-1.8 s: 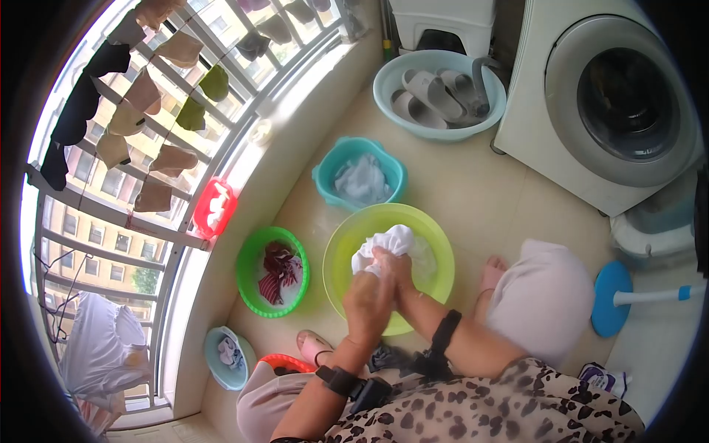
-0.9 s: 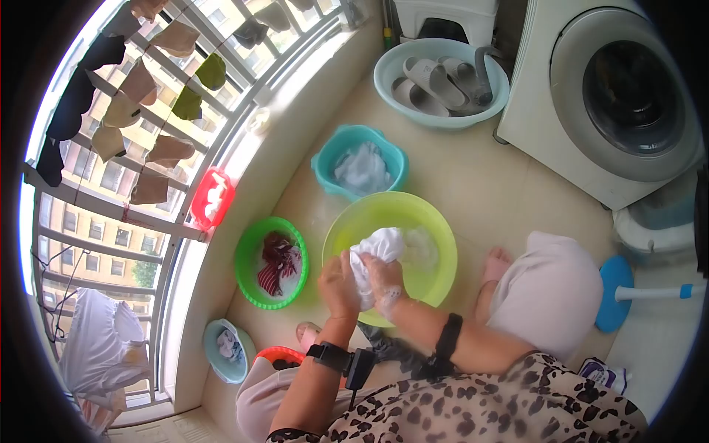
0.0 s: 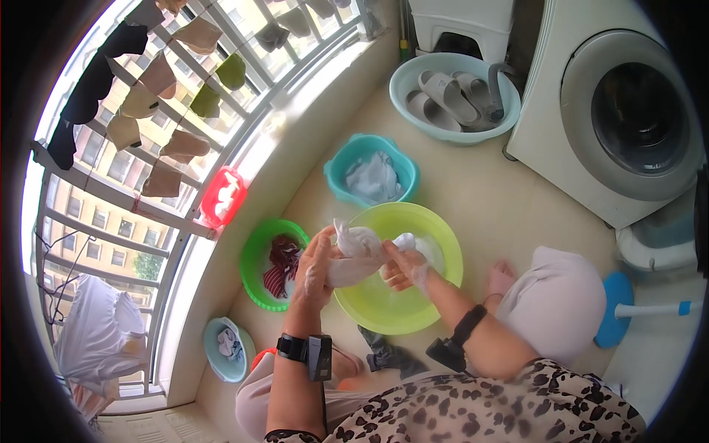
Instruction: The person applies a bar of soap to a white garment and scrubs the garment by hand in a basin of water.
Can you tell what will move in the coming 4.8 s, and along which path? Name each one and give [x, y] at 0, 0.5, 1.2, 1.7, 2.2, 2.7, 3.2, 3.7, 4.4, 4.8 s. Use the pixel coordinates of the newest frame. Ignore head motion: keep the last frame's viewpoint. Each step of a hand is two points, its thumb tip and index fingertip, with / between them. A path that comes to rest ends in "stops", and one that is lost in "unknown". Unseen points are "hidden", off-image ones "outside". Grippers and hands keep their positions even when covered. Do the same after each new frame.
white garment: [358, 254] [388, 272] [399, 255] [388, 272] [358, 288] [381, 274] [356, 290] [363, 291] [382, 270] [358, 292]
left hand: [330, 236]/[343, 235] [357, 280]/[355, 269] [386, 255]/[383, 254] [386, 252]/[382, 267] [400, 264]/[391, 276] [377, 259]/[369, 271] [388, 264]/[377, 277] [363, 262]/[368, 251] [374, 255]/[370, 258] [407, 267]/[394, 282]
right hand: [383, 244]/[386, 256] [430, 195]/[422, 202] [408, 216]/[402, 225] [381, 262]/[372, 263] [402, 254]/[389, 260] [387, 259]/[377, 266] [387, 260]/[378, 263] [367, 276]/[369, 251] [401, 223]/[385, 231] [385, 255]/[370, 260]

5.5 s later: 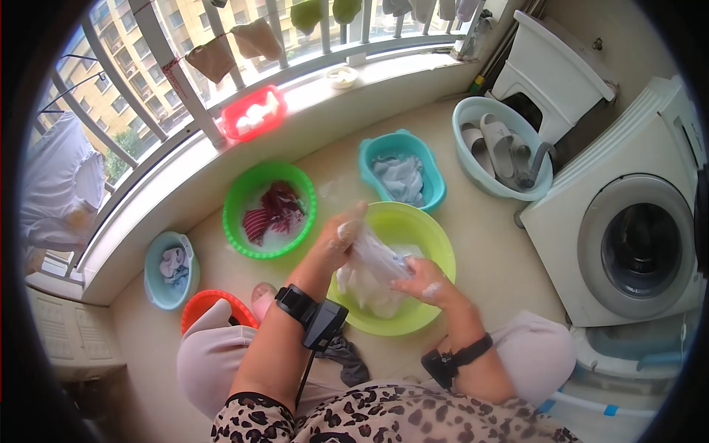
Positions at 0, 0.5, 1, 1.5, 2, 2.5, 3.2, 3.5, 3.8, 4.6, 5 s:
white garment: [373, 270] [390, 273] [404, 274] [391, 276] [374, 235] [386, 246] [374, 267] [396, 274] [379, 282] [388, 255] [392, 252]
left hand: [363, 206]/[370, 220] [445, 269]/[428, 270] [422, 256]/[407, 264] [403, 250]/[399, 245] [369, 229]/[381, 209] [349, 222]/[361, 205] [432, 264]/[421, 257] [412, 250]/[400, 257] [392, 247]/[383, 247] [371, 219]/[365, 214] [360, 219]/[359, 208]
right hand: [392, 279]/[401, 265] [441, 238]/[427, 245] [412, 256]/[393, 258] [423, 230]/[407, 231] [417, 260]/[415, 250] [430, 243]/[421, 234] [420, 252]/[403, 245] [410, 251]/[398, 252] [405, 246]/[391, 250] [426, 258]/[430, 253] [451, 244]/[445, 238]

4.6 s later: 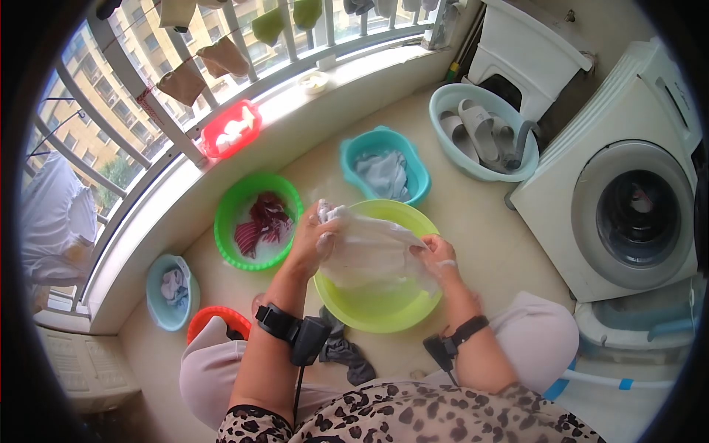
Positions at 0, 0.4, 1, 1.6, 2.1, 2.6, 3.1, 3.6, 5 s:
white garment: [372, 254] [375, 250] [374, 257] [368, 259] [367, 259] [359, 265] [374, 246] [384, 251] [377, 264]
left hand: [347, 220]/[341, 216] [337, 221]/[336, 211] [353, 211]/[370, 225] [352, 203]/[368, 225] [352, 207]/[363, 224] [343, 217]/[366, 236] [372, 228]/[375, 223] [408, 252]/[394, 259] [373, 247]/[364, 263]
right hand: [413, 252]/[417, 247] [435, 235]/[430, 229] [411, 234]/[409, 233] [396, 250]/[390, 258] [396, 251]/[394, 252] [390, 257]/[377, 255] [399, 234]/[383, 234] [407, 236]/[391, 240] [378, 254]/[369, 263]

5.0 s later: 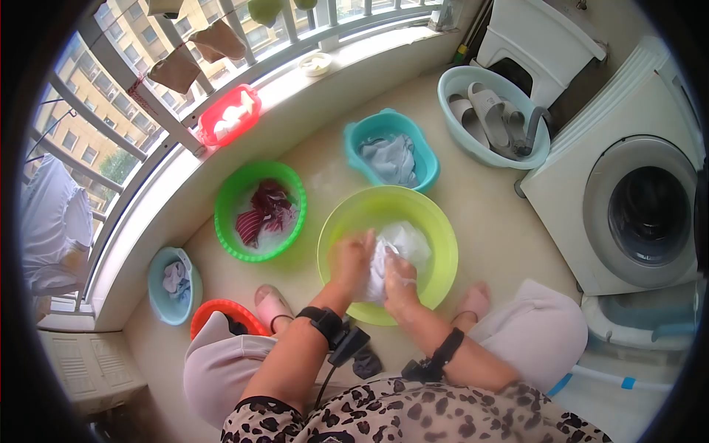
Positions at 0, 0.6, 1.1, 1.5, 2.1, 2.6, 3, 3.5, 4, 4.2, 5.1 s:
white garment: [385, 257] [372, 267] [398, 237] [385, 262] [380, 251] [395, 245] [392, 274] [380, 258] [382, 279] [379, 256] [398, 254]
left hand: [381, 238]/[372, 255] [391, 229]/[384, 208] [352, 257]/[349, 247] [397, 253]/[392, 236] [369, 219]/[376, 207] [380, 223]/[383, 216] [428, 247]/[411, 261] [425, 244]/[408, 261] [396, 234]/[382, 252] [394, 234]/[382, 252] [394, 237]/[392, 237]
right hand: [386, 246]/[377, 255] [390, 239]/[386, 232] [462, 204]/[454, 199] [398, 244]/[395, 224] [406, 240]/[410, 204] [441, 211]/[430, 200] [412, 232]/[401, 239] [410, 240]/[402, 248] [400, 240]/[388, 244] [401, 240]/[391, 253] [458, 196]/[431, 205]

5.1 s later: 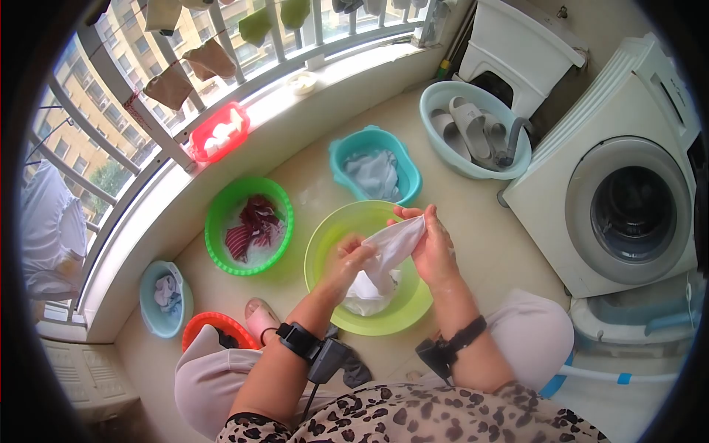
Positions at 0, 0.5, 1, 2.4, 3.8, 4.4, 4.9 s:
white garment: [380, 264] [372, 290] [358, 275] [376, 263] [386, 264] [352, 273] [353, 273]
left hand: [376, 248]/[374, 248] [397, 260]/[395, 264] [407, 264]/[394, 275] [361, 239]/[367, 238] [348, 244]/[348, 236] [337, 235]/[345, 232] [341, 238]/[367, 230]
right hand: [435, 207]/[410, 216] [392, 245]/[378, 256] [393, 250]/[381, 256] [426, 208]/[416, 215] [458, 209]/[443, 214] [365, 274]/[356, 276] [379, 249]/[379, 231]

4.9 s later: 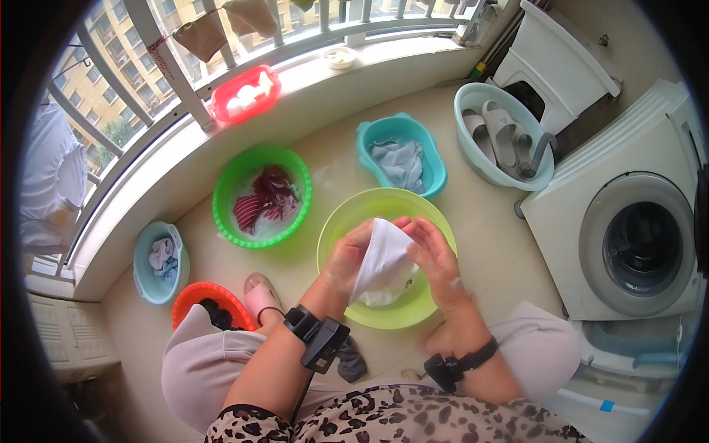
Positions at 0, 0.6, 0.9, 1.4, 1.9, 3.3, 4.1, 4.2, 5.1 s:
white garment: [383, 262] [402, 258] [382, 266] [383, 256] [391, 235] [397, 249] [383, 245] [393, 238] [406, 253]
left hand: [376, 223]/[402, 219] [383, 236]/[387, 236] [449, 272]/[432, 278] [376, 191]/[371, 208] [376, 279]/[377, 246] [381, 254]/[379, 253] [376, 260]/[381, 251] [374, 266]/[375, 257] [383, 224]/[400, 215]
right hand: [417, 240]/[416, 222] [442, 226]/[428, 219] [433, 240]/[419, 248] [428, 214]/[414, 220] [390, 252]/[397, 225] [434, 231]/[427, 224] [412, 228]/[408, 231] [433, 216]/[426, 218] [458, 221]/[448, 217]

